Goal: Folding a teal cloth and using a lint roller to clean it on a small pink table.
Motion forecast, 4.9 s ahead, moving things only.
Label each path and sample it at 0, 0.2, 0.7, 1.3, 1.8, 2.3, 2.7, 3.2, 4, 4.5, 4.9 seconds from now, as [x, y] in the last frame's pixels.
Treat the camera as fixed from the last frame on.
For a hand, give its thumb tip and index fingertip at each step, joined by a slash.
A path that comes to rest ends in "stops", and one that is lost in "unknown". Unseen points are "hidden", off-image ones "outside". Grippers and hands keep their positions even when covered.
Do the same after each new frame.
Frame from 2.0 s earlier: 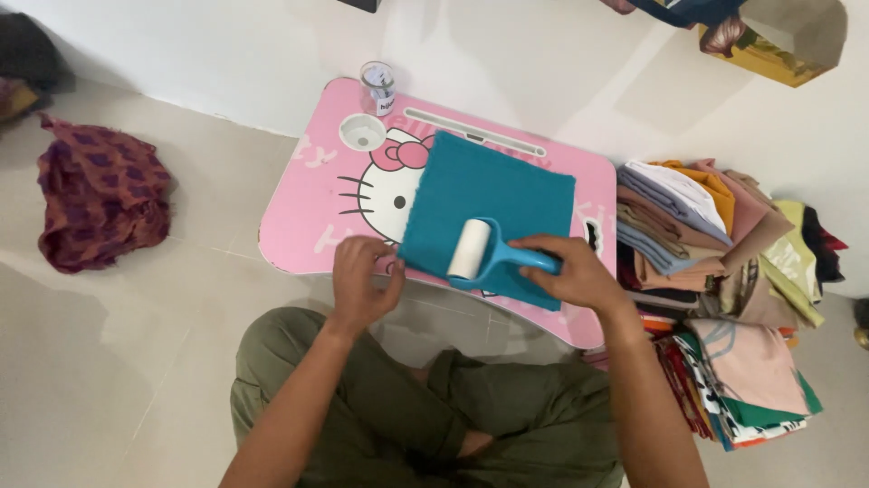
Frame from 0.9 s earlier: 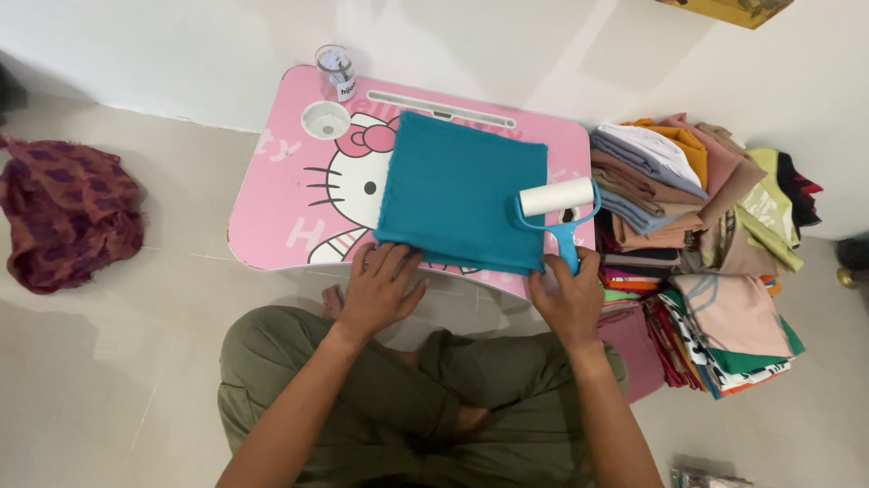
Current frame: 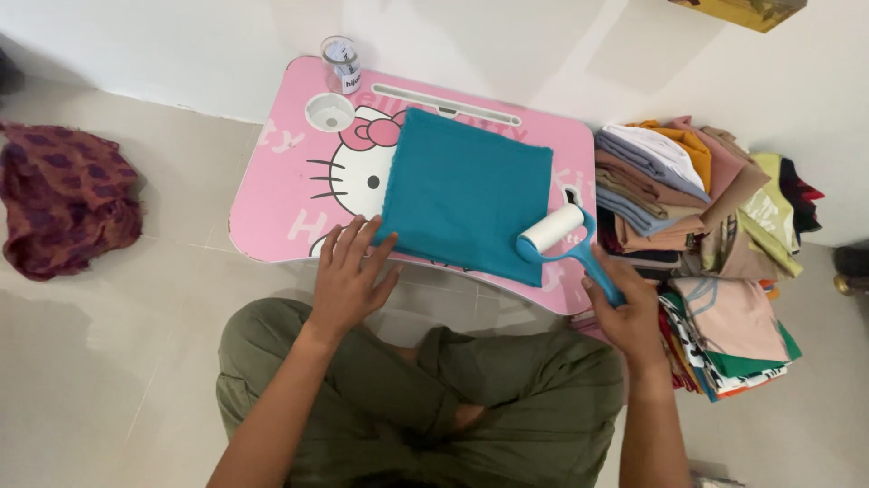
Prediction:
blue lint roller: [576, 249] [550, 261] [431, 214] [541, 245] [490, 218] [434, 118] [520, 259] [522, 152] outside [808, 8] [799, 7]
left hand: [400, 260]/[396, 233] [395, 258]/[388, 240] [404, 278]/[401, 263] [463, 307]/[478, 275] [447, 292]/[453, 259] [439, 285]/[445, 253] [439, 282]/[411, 242] [424, 269]/[410, 246] [420, 228]/[410, 187] [429, 229]/[414, 184] [406, 270]/[435, 231]
right hand: [582, 279]/[584, 252] [574, 289]/[571, 264] [453, 226]/[441, 208] [547, 267]/[554, 247] [496, 244]/[505, 223] [436, 136]/[445, 121] [534, 288]/[537, 263] [520, 173]/[532, 158] [851, 87]/outside [772, 51]/outside [502, 309]/[504, 242]

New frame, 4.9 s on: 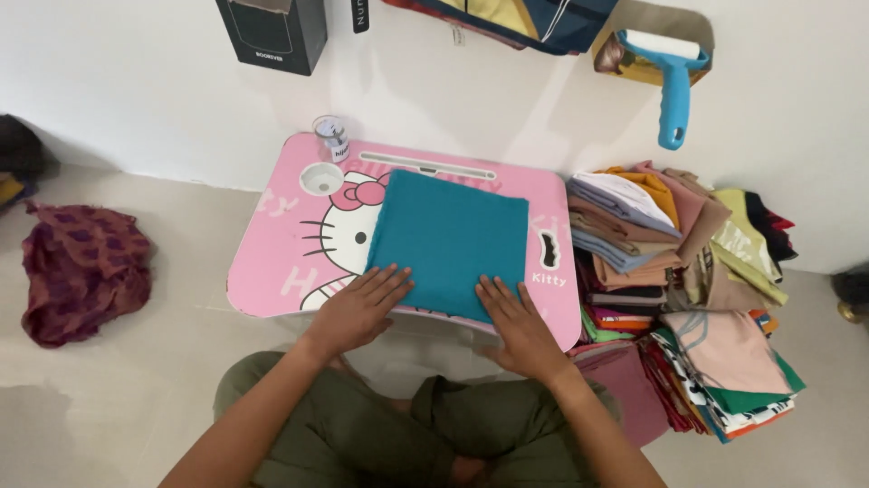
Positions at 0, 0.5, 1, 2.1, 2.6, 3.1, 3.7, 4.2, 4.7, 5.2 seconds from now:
teal cloth: [449, 245] [450, 295] [458, 270] [455, 265] [449, 262] stops
blue lint roller: [673, 70] [673, 70] [673, 70] [673, 70] [673, 70] [673, 70] [598, 219] [428, 239] [474, 243] [431, 258]
left hand: [389, 319]/[411, 281] [388, 351]/[407, 324] [391, 257]/[390, 262] [422, 241]/[424, 214] [426, 256]/[399, 219] [387, 251]/[367, 231] [376, 249]/[362, 235] [349, 230]/[345, 217] [329, 224]/[328, 210] [331, 223]/[328, 210]
right hand: [483, 351]/[476, 286] [505, 361]/[490, 347] [528, 269]/[528, 279] [483, 257]/[496, 225] [483, 257]/[509, 230] [622, 166]/[696, 149] [627, 257]/[624, 214] [452, 256]/[438, 233] [503, 256]/[486, 233] [461, 272]/[445, 250]

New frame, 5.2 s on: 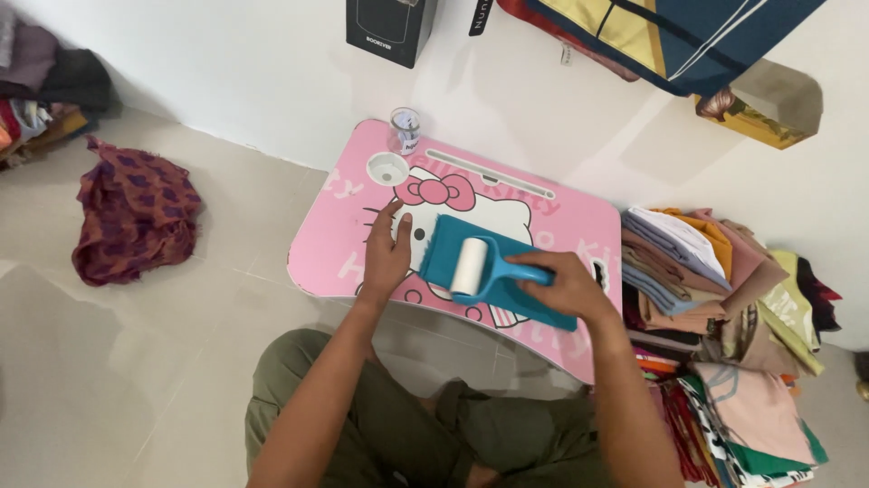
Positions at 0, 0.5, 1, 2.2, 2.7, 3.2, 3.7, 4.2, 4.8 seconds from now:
teal cloth: [500, 277] [500, 277] [500, 277] [500, 277] [500, 277] [500, 283] [529, 249] [511, 261] [499, 256]
blue lint roller: [497, 268] [569, 307] [562, 285] [801, 125] [811, 137] stops
left hand: [409, 216]/[403, 202] [438, 254]/[439, 233] [439, 257]/[442, 242] [441, 242]/[434, 229] [476, 241]/[463, 207] [472, 258]/[471, 234] [490, 228]/[499, 200] [449, 282]/[458, 259] [437, 270]/[446, 253]
right hand: [524, 288]/[513, 264] [595, 333]/[587, 308] [564, 309]/[565, 287] [768, 155]/[813, 127] [621, 252]/[635, 242] [555, 286]/[556, 269] [594, 265]/[600, 253] [566, 327]/[565, 299] [820, 212]/[804, 211]

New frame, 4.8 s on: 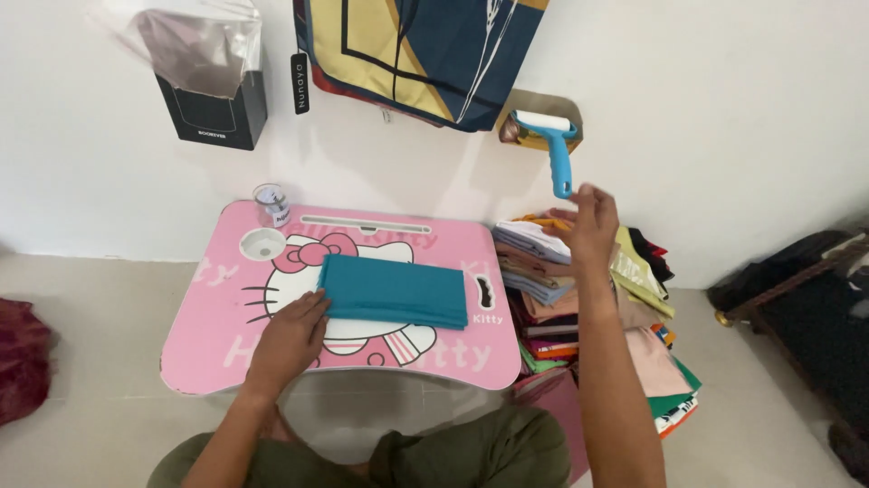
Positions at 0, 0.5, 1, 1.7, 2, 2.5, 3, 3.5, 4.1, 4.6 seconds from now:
blue lint roller: [555, 140] [547, 163] [418, 293] [416, 292] [477, 281] [364, 257] [474, 281] [381, 282] [378, 276] [612, 132]
left hand: [324, 318]/[330, 300] [301, 325]/[315, 300] [295, 314]/[312, 286] [315, 319]/[321, 287] [325, 320]/[323, 300] [317, 306]/[299, 277] [302, 297]/[288, 276] [291, 293]/[282, 273] [327, 313]/[320, 284] [337, 316]/[324, 288]
right hand: [591, 185]/[588, 187] [570, 203]/[573, 175] [441, 300]/[432, 282] [440, 296]/[431, 281] [508, 287]/[500, 271] [385, 264]/[379, 247] [508, 287]/[498, 268] [404, 290]/[395, 270] [403, 288]/[397, 268] [606, 166]/[625, 149]

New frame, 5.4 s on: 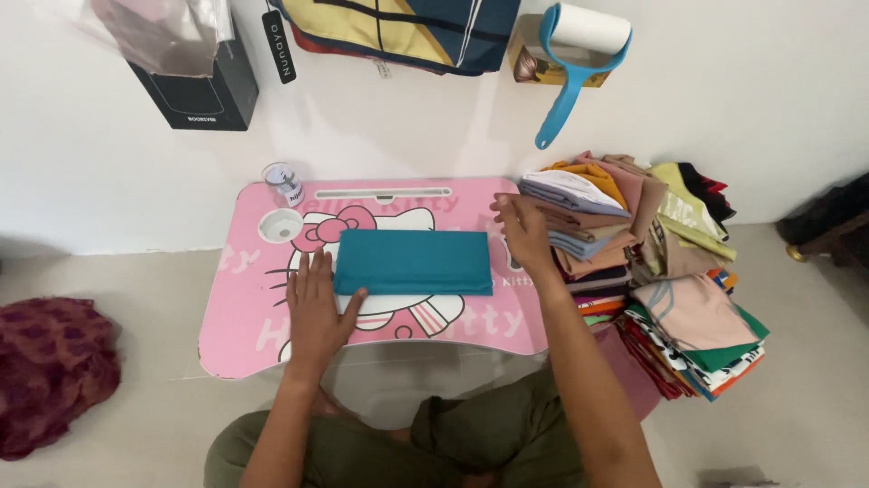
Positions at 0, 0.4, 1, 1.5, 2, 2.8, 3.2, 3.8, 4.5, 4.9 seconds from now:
teal cloth: [413, 262] [413, 262] [416, 283] [412, 318] [444, 309] [393, 285] [399, 296] [403, 272] stops
left hand: [367, 290]/[329, 254] [449, 309]/[420, 264] [434, 359]/[429, 304] [398, 345]/[412, 333] [377, 314]/[392, 288] [365, 270]/[348, 249] [352, 334]/[376, 294] [376, 332]/[373, 319] [362, 287]/[360, 313] [361, 287]/[361, 314]
right hand: [503, 199]/[495, 198] [537, 142]/[563, 129] [481, 290]/[473, 271] [469, 347]/[450, 318] [480, 295]/[461, 287] [421, 355]/[391, 315] [429, 361]/[407, 334] [395, 239]/[388, 237] [392, 241]/[398, 239] [391, 235]/[402, 226]

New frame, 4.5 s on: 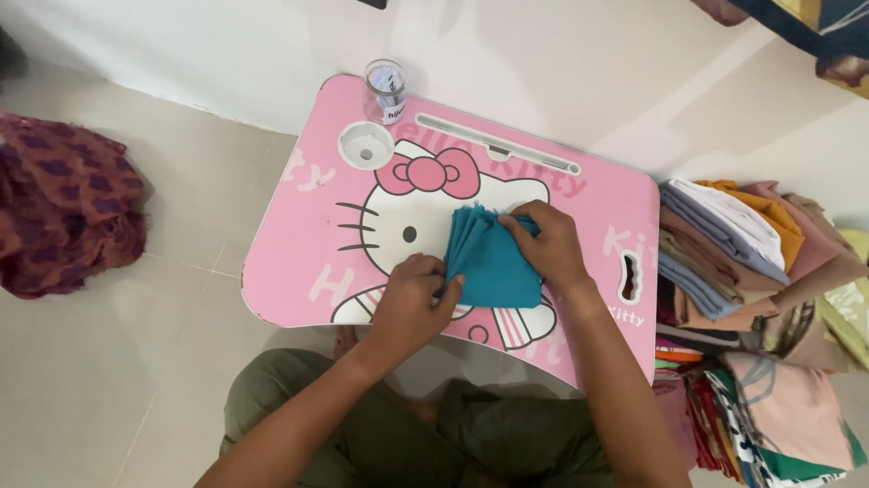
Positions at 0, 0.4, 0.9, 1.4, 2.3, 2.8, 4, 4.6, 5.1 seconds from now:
teal cloth: [494, 258] [492, 253] [487, 249] [481, 232] [493, 251] stops
blue lint roller: outside outside outside outside outside outside [574, 274] [529, 234] outside
left hand: [461, 276]/[446, 304] [460, 277]/[447, 304] [462, 277]/[443, 294] [519, 294]/[503, 223] [492, 274]/[450, 230] [458, 271]/[446, 241] [466, 276]/[439, 209] [470, 269]/[459, 230] [465, 276]/[453, 238]
right hand: [502, 219]/[509, 218] [512, 217]/[527, 209] [479, 259]/[504, 216] [479, 263]/[495, 212] [688, 250]/[710, 244] outside [585, 324]/[593, 291] [542, 275]/[547, 239] outside

